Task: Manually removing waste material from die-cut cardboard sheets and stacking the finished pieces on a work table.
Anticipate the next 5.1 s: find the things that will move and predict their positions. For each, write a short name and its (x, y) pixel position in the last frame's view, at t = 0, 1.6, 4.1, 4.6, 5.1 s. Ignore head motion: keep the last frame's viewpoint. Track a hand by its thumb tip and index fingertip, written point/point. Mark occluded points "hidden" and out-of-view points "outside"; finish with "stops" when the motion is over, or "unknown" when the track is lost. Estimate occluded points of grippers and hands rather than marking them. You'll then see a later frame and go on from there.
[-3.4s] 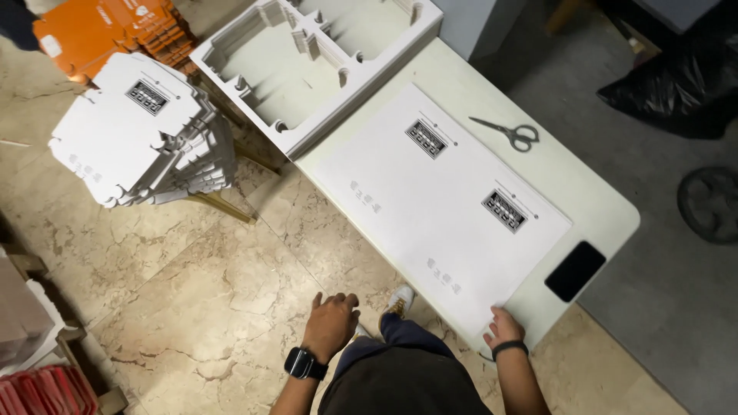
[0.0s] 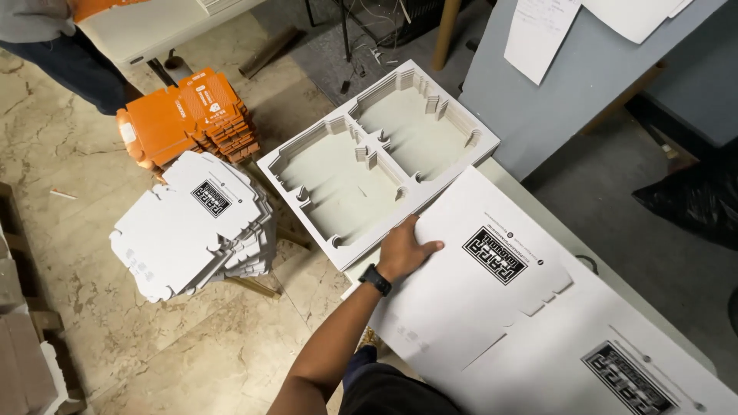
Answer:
white die-cut cardboard sheets with two black logos: (536, 323) (473, 337) (473, 316) (463, 333) (474, 322)
left hand: (443, 243)/(424, 226) (451, 400)/(433, 403) (448, 394)/(424, 390) outside outside
right hand: (647, 375)/(636, 386) (460, 411)/(477, 361) unknown

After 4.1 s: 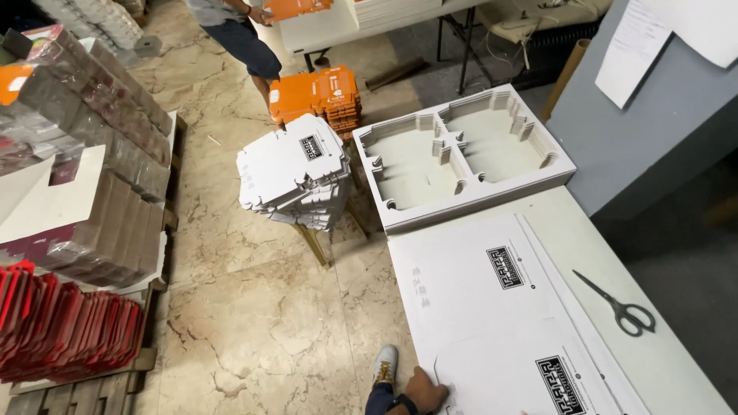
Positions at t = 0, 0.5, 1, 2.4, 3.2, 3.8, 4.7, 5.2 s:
white die-cut cardboard sheets with two black logos: (496, 329) (481, 342) (494, 330) (495, 332) (505, 337) (506, 337) (513, 343) (510, 344)
left hand: (445, 387)/(423, 378) outside outside outside outside outside outside/(598, 399) outside/(595, 401)

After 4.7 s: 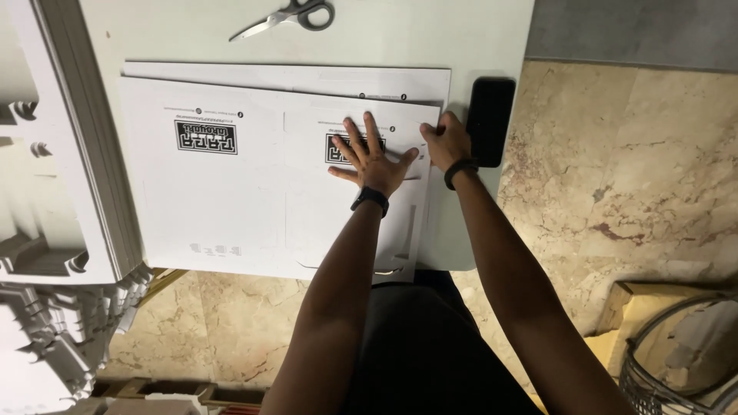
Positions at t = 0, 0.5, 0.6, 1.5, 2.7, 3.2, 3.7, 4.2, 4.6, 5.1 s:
white die-cut cardboard sheets with two black logos: (285, 179) (286, 181) (285, 180) (286, 179) (286, 176) (287, 179) (283, 179) (275, 177) (267, 183) (260, 184)
left hand: (416, 151)/(366, 112) (414, 148)/(368, 113) (413, 149)/(368, 115) (412, 197)/(369, 142) (417, 197)/(371, 141) (408, 196)/(371, 140) (397, 197)/(366, 142) (386, 198)/(370, 144) (355, 107)/(346, 67) (371, 101)/(368, 92)
right hand: (419, 126)/(433, 133) (414, 114)/(429, 129) (408, 123)/(423, 133) (422, 189)/(429, 186) (423, 189)/(429, 187) (411, 198)/(419, 205) (418, 189)/(415, 194) (376, 197)/(382, 195) (339, 224)/(345, 207) (324, 238)/(328, 220)

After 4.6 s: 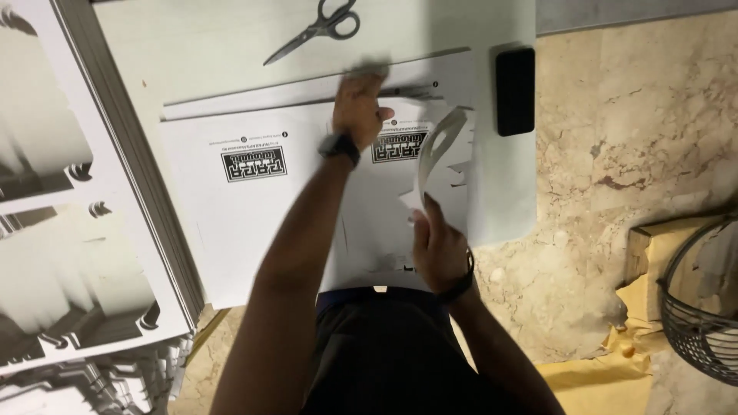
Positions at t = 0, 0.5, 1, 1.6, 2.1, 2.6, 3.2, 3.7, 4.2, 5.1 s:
white die-cut cardboard sheets with two black logos: (332, 196) (322, 200) (332, 200) (326, 194) (326, 191) (325, 181) (333, 183) (342, 185) (333, 195) (353, 194)
left hand: (390, 109)/(380, 73) (401, 102)/(397, 94) (362, 117)/(349, 104) (344, 126)/(333, 107) (335, 138)/(333, 127) (330, 141)/(322, 131) (248, 159)/(221, 135) (220, 199)/(188, 205) (214, 202)/(212, 235) (325, 255)/(314, 292)
right hand: (423, 214)/(423, 197) (412, 231)/(412, 213) (448, 241)/(446, 227) (348, 147)/(352, 167) (338, 135)/(348, 156) (329, 162)/(347, 171) (342, 157)/(351, 166) (364, 182)/(374, 195) (350, 188)/(365, 200) (347, 186)/(367, 204)

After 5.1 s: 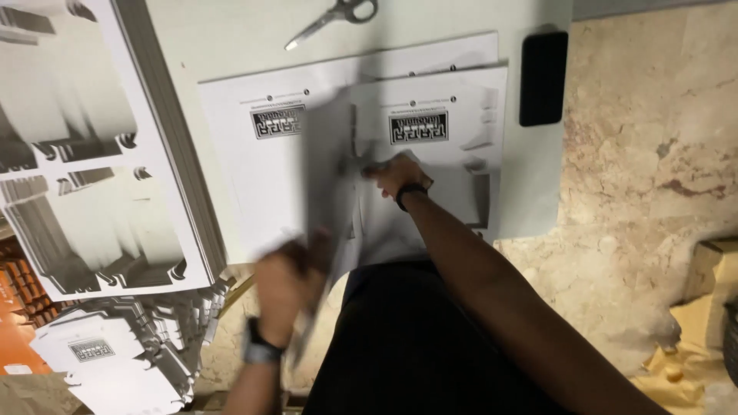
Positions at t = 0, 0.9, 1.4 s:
left hand: (319, 234)/(306, 267) (293, 243)/(279, 287) (312, 266)/(304, 301)
right hand: (361, 170)/(379, 189) (372, 180)/(378, 194) (369, 190)/(384, 209)

